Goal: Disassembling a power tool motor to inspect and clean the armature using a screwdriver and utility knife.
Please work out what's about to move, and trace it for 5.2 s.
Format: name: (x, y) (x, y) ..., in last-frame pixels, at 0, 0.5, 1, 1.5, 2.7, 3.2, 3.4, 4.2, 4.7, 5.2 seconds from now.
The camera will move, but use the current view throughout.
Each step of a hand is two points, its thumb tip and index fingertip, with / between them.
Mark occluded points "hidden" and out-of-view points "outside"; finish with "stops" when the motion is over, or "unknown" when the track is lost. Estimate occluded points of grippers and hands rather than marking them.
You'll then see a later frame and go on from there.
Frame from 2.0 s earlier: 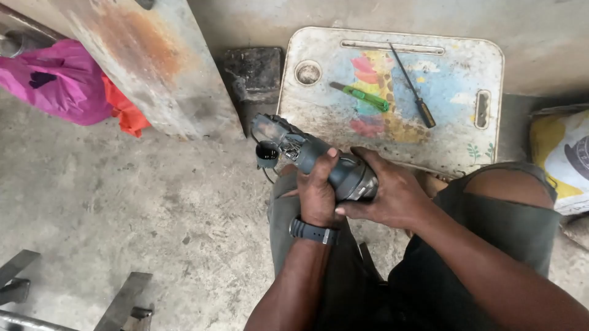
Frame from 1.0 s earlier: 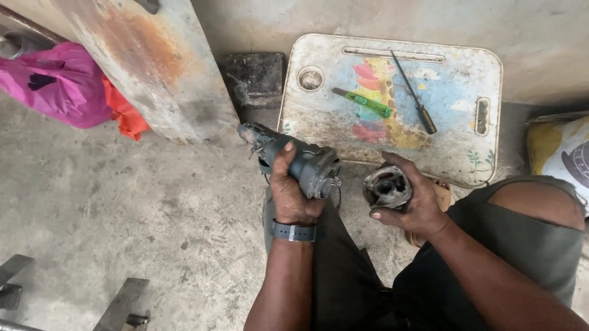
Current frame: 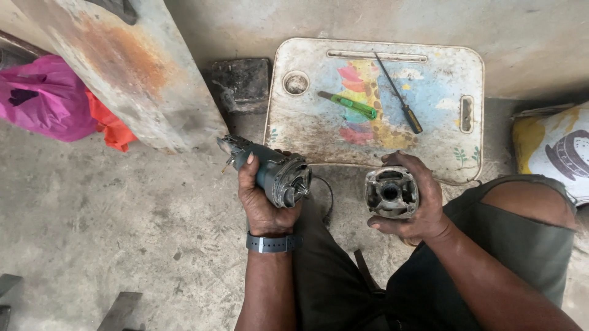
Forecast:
dark teal grinder motor housing: (263, 165) (261, 166) (262, 166) (259, 165) (238, 110) (247, 106) (248, 105) (252, 103) stops
metal gear head housing: (391, 193) (403, 225) (413, 228) (407, 221) (428, 82) (432, 80) stops
copper-wound armature with black end plate: (292, 185) (289, 186) (289, 186) (285, 185) (275, 122) (279, 121) (280, 120) (286, 117) stops
left hand: (252, 156)/(264, 152) (249, 161)/(263, 156) (247, 162)/(261, 150) (243, 162)/(260, 147) (235, 99)/(236, 104) (245, 91)/(250, 97) (245, 92)/(253, 96) (252, 89)/(253, 95) stops
right hand: (368, 221)/(399, 154) (380, 253)/(419, 187) (380, 257)/(427, 192) (376, 249)/(420, 185) (410, 96)/(438, 68) (410, 85)/(447, 69) (415, 92)/(453, 71) (419, 93)/(444, 62) (421, 96)/(446, 57) (422, 89)/(451, 49)

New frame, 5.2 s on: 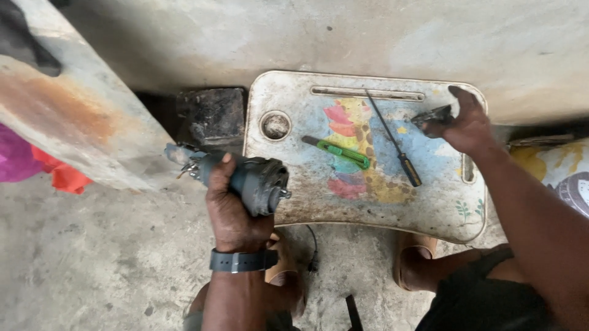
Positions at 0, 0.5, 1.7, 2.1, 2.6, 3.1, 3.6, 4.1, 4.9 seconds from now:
dark teal grinder motor housing: (228, 175) (251, 165) (252, 168) (229, 166) (220, 163) (189, 167) (205, 181) (239, 180) (294, 169)
copper-wound armature with black end plate: (271, 188) (315, 183) (313, 186) (305, 188) (314, 186) (345, 189) (402, 178) (412, 178) (424, 178)
left hand: (228, 160)/(231, 161) (266, 150)/(263, 151) (266, 154)/(262, 155) (243, 155)/(239, 152) (225, 156)/(229, 146) (170, 160)/(182, 148) (172, 172)/(192, 158) (246, 170)/(250, 163) (318, 176)/(301, 182)
right hand: (422, 132)/(453, 87) (322, 197)/(325, 162) (296, 210)/(304, 163) (306, 218)/(323, 161) (334, 218)/(345, 173) (382, 229)/(388, 176) (460, 214)/(443, 177) (471, 209)/(457, 171) (489, 209)/(464, 170)

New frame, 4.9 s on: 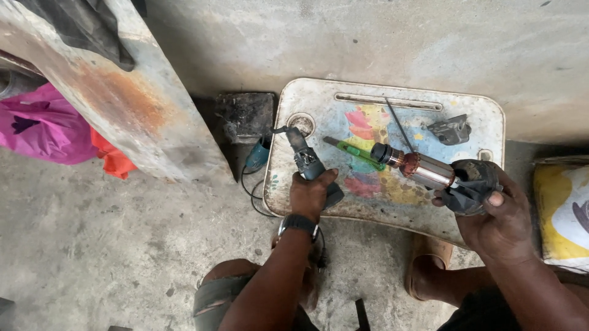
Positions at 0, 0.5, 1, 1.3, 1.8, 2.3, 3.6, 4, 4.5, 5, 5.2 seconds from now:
dark teal grinder motor housing: (311, 165) (322, 162) (328, 163) (329, 161) (330, 160) (311, 156) stops
copper-wound armature with black end plate: (431, 171) (444, 164) (454, 158) (453, 154) (447, 153) (423, 161) (342, 238) (342, 238) (345, 231) (348, 233) (351, 235)
left hand: (333, 172)/(317, 178) (341, 163)/(327, 170) (348, 163)/(328, 173) (347, 163)/(324, 173) (349, 163)/(316, 173) (382, 169)/(379, 138) (318, 241)/(325, 195) (320, 237)/(326, 195) (327, 236)/(323, 195) (332, 236)/(326, 196) (332, 239)/(327, 199)
right hand: (490, 199)/(469, 166) (508, 190)/(481, 158) (515, 184)/(487, 159) (512, 180)/(487, 157) (508, 177)/(484, 152) (491, 178)/(452, 166) (380, 283)/(341, 224) (378, 280)/(336, 226) (388, 258)/(335, 229) (389, 253)/(331, 231) (392, 251)/(351, 240)

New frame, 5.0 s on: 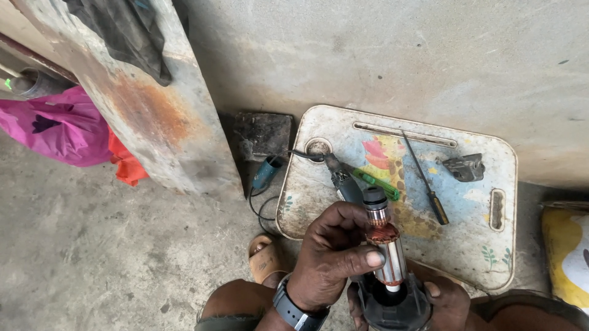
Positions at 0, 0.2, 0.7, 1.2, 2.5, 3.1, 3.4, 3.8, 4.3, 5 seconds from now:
copper-wound armature with black end plate: (388, 258) (388, 260) (370, 232) (369, 218) (381, 228) (411, 194) (406, 194) (411, 197) (411, 194) (387, 195)
left hand: (378, 261)/(369, 221) (377, 264)/(371, 224) (357, 227)/(357, 202) (356, 210)/(357, 189) (374, 209)/(371, 208) (363, 200)/(364, 190) (389, 226)/(369, 186) (379, 216)/(368, 188) (370, 195)/(364, 175) (369, 206)/(403, 209)
right hand: (428, 280)/(365, 254) (425, 278)/(382, 264) (414, 266)/(361, 246) (405, 261)/(363, 221) (405, 199)/(390, 195) (444, 178)/(439, 181) (440, 183)/(436, 181) (447, 189)/(441, 182) (449, 185)/(445, 186) (414, 206)/(418, 202)

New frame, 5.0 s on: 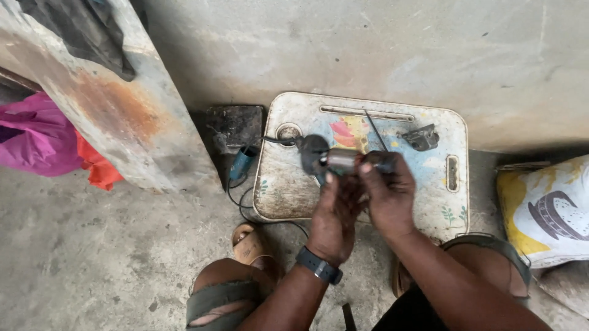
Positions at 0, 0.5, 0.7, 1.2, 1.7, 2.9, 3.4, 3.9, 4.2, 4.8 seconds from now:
copper-wound armature with black end plate: (341, 160) (250, 137) (234, 138) (243, 136) (236, 141) (229, 90) (245, 97) (252, 102) (258, 101) (264, 101)
green utility knife: (328, 153) (328, 153) (328, 153) (328, 153) (322, 150) outside (463, 8) (418, 47) hidden hidden
left hand: (324, 170)/(355, 171) (234, 126)/(245, 129) (225, 127)/(235, 131) (236, 127)/(252, 130) (232, 130)/(238, 136) (218, 103)/(237, 59) (242, 110)/(254, 79) (248, 113)/(261, 83) (253, 114)/(269, 81) (259, 114)/(275, 84)
right hand: (364, 167)/(368, 164) (376, 146)/(380, 135) (364, 150)/(363, 142) (384, 164)/(387, 155) (350, 172)/(352, 153) (561, 100)/(544, 102) (528, 116)/(527, 125) (519, 72)/(494, 86) (423, 158)/(427, 105) (376, 186)/(382, 154)

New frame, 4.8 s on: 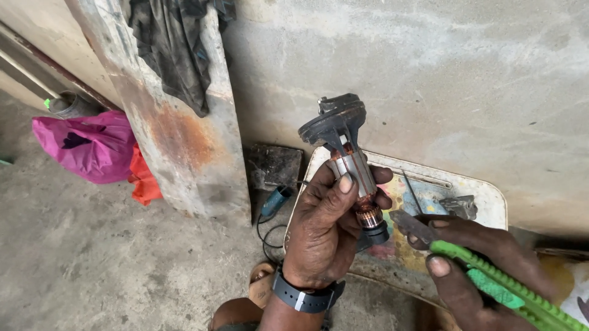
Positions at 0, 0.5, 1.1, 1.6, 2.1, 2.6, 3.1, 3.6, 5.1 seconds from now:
copper-wound armature with black end plate: (351, 171) (354, 171) (352, 172) (354, 173) (359, 176) (355, 178) (366, 193) (366, 191) (362, 186)
green utility knife: hidden hidden hidden hidden (433, 237) hidden hidden (520, 248) (472, 240)
left hand: (348, 183)/(359, 157) (357, 186)/(359, 165) (362, 188)/(355, 167) (368, 192)/(355, 168) (375, 198)/(358, 176) (367, 198)/(359, 172) (367, 215)/(374, 183) (369, 212)/(369, 188) (377, 212)/(358, 184)
right hand: (439, 259)/(445, 230) (420, 264)/(423, 239) (405, 266)/(409, 237) (407, 263)/(407, 237) (407, 261)/(411, 243) (455, 260)/(433, 246) (466, 265)/(444, 232) (426, 298)/(419, 266) (409, 279)/(418, 259)

